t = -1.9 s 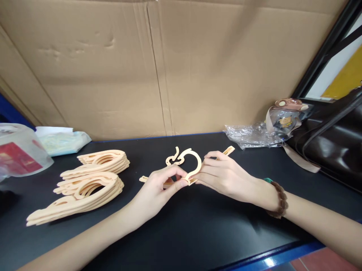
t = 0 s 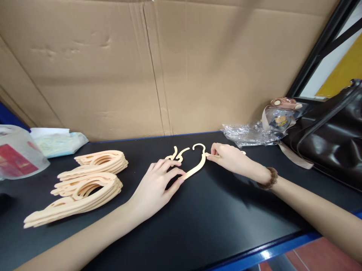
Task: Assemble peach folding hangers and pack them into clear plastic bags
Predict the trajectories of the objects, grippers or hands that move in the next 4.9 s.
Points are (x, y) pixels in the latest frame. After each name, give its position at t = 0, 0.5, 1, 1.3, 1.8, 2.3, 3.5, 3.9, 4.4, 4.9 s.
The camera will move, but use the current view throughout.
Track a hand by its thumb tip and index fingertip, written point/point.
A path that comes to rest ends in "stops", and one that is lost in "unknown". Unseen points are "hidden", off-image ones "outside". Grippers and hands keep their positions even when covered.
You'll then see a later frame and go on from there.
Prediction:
peach folding hanger: (204, 156) (206, 152) (207, 152) (203, 152) (210, 154) (214, 154) (212, 157) (211, 159) (210, 160) (213, 160)
peach hanger end piece: (181, 155) (181, 155) (181, 159) (170, 162) (168, 159) (180, 170) (176, 186) (175, 191) (174, 193) (177, 188)
left hand: (182, 178)/(185, 175) (181, 178)/(182, 169) (168, 164)/(177, 157) (173, 165)/(166, 164) (169, 166)/(168, 151) (183, 172)/(184, 174) (185, 179)/(168, 193) (185, 185)/(185, 195) (188, 189)/(182, 199) (180, 183)/(174, 197)
right hand: (208, 153)/(215, 157) (212, 150)/(214, 151) (195, 174)/(185, 169) (194, 174)/(188, 171) (191, 172)/(189, 173) (191, 175)/(192, 174) (191, 185)/(191, 182) (190, 187)/(190, 186) stops

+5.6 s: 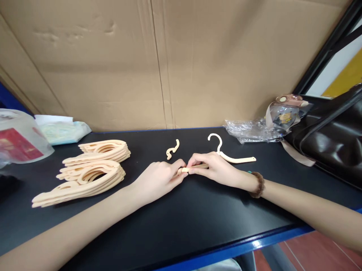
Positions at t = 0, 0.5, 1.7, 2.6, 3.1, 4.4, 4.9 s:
peach folding hanger: (218, 153) (218, 152) (198, 154) (183, 177) (172, 205) (177, 168) (157, 179)
peach hanger end piece: (173, 149) (173, 149) (173, 149) (173, 149) (173, 149) (197, 151) (198, 159)
left hand: (183, 173)/(180, 174) (181, 168)/(180, 162) (179, 166)/(179, 161) (171, 156)/(168, 151) (170, 152)/(171, 150) (193, 196)/(200, 191) (194, 188)/(191, 187)
right hand: (189, 171)/(189, 172) (194, 170)/(193, 168) (196, 160)/(197, 147) (190, 181)/(187, 174) (190, 179)/(179, 185) (205, 149)/(205, 156) (195, 155)/(211, 162)

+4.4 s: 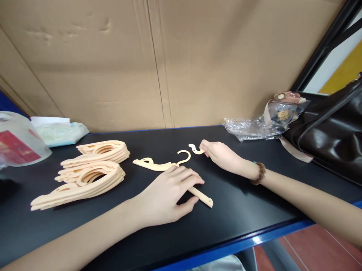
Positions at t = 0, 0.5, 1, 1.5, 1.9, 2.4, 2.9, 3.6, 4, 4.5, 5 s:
peach folding hanger: (176, 167) (157, 179) (179, 175) (155, 170) (156, 168) (156, 171) (158, 172) (169, 166) (174, 161) (189, 156) (191, 158)
peach hanger end piece: (197, 150) (198, 158) (198, 159) (200, 160) (202, 163) (203, 167) (206, 174) (216, 165) (228, 154) hidden hidden
left hand: (194, 195)/(200, 189) (194, 187)/(191, 186) (216, 209)/(192, 201) (192, 170)/(182, 172) (191, 169)/(182, 173) (190, 170)/(181, 176) (193, 175)/(184, 178) (192, 178)/(194, 176) (188, 175)/(193, 166) (167, 170)/(180, 162) (162, 170)/(181, 162)
right hand: (205, 148)/(205, 155) (195, 154)/(211, 160) (193, 156)/(209, 163) (196, 156)/(214, 161) (197, 159)/(214, 165) (197, 164)/(216, 168) (200, 173)/(220, 175) (207, 172)/(226, 172) (220, 164)/(234, 156) (229, 153)/(230, 142) unknown

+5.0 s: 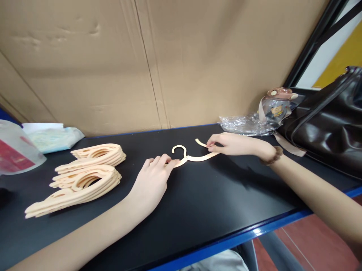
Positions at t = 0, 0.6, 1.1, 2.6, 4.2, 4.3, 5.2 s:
peach folding hanger: (187, 158) (206, 162) (201, 175) (85, 184) (74, 183) stops
left hand: (159, 171)/(178, 163) (168, 167)/(179, 154) (183, 173)/(190, 162) (87, 197)/(92, 167) unknown

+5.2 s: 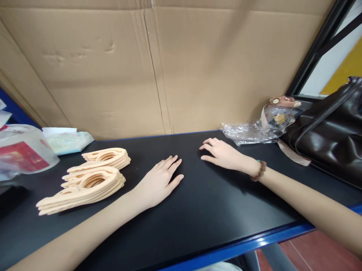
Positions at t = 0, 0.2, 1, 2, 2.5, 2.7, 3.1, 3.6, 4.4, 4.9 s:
clear plastic bag: (247, 133) (247, 133) (238, 133) (202, 163) (212, 196) (211, 202) (196, 193) (196, 204) (201, 212) (208, 218)
left hand: (182, 176)/(182, 161) (180, 178)/(181, 163) (183, 175)/(182, 155) (179, 177)/(186, 167) (190, 187)/(189, 167) (189, 189)/(189, 168) (185, 184)/(188, 171) (178, 181)/(184, 176) (189, 194)/(188, 186) (190, 198)/(189, 194)
right hand: (202, 158)/(201, 150) (220, 143)/(225, 140) (214, 135)/(216, 138) (186, 216)/(169, 216) outside/(177, 264) outside (199, 227)/(191, 222) (196, 181)/(190, 172) (168, 175)/(156, 161) (110, 195)/(102, 177)

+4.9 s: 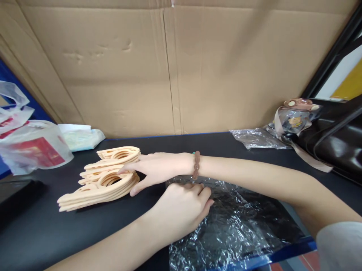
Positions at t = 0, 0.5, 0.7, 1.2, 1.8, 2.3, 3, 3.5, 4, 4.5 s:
peach folding hanger: (103, 181) hidden hidden hidden hidden hidden hidden hidden (198, 140) (225, 171)
stack of folded peach hangers: (102, 188) (103, 188) (108, 190) (154, 170) (198, 145) stops
clear plastic bag: (229, 222) (232, 224) (230, 223) (217, 224) (210, 213) (199, 204) (199, 204) (199, 204) (196, 194) (194, 198)
left hand: (209, 201)/(206, 195) (209, 200)/(206, 194) (210, 199)/(205, 196) (211, 204)/(206, 202) (201, 190)/(194, 196) (192, 179)/(189, 179) (192, 179)/(189, 178) (192, 179)/(190, 178) (191, 172)/(190, 170) (186, 169)/(186, 167)
right hand: (130, 193)/(121, 175) (130, 188)/(132, 187) (138, 187)/(142, 185) (176, 170)/(179, 168) (211, 152)/(213, 150) (209, 152)/(206, 145) (205, 151)/(204, 145) (201, 149)/(203, 141) (199, 146)/(200, 135) (240, 179)/(216, 153)

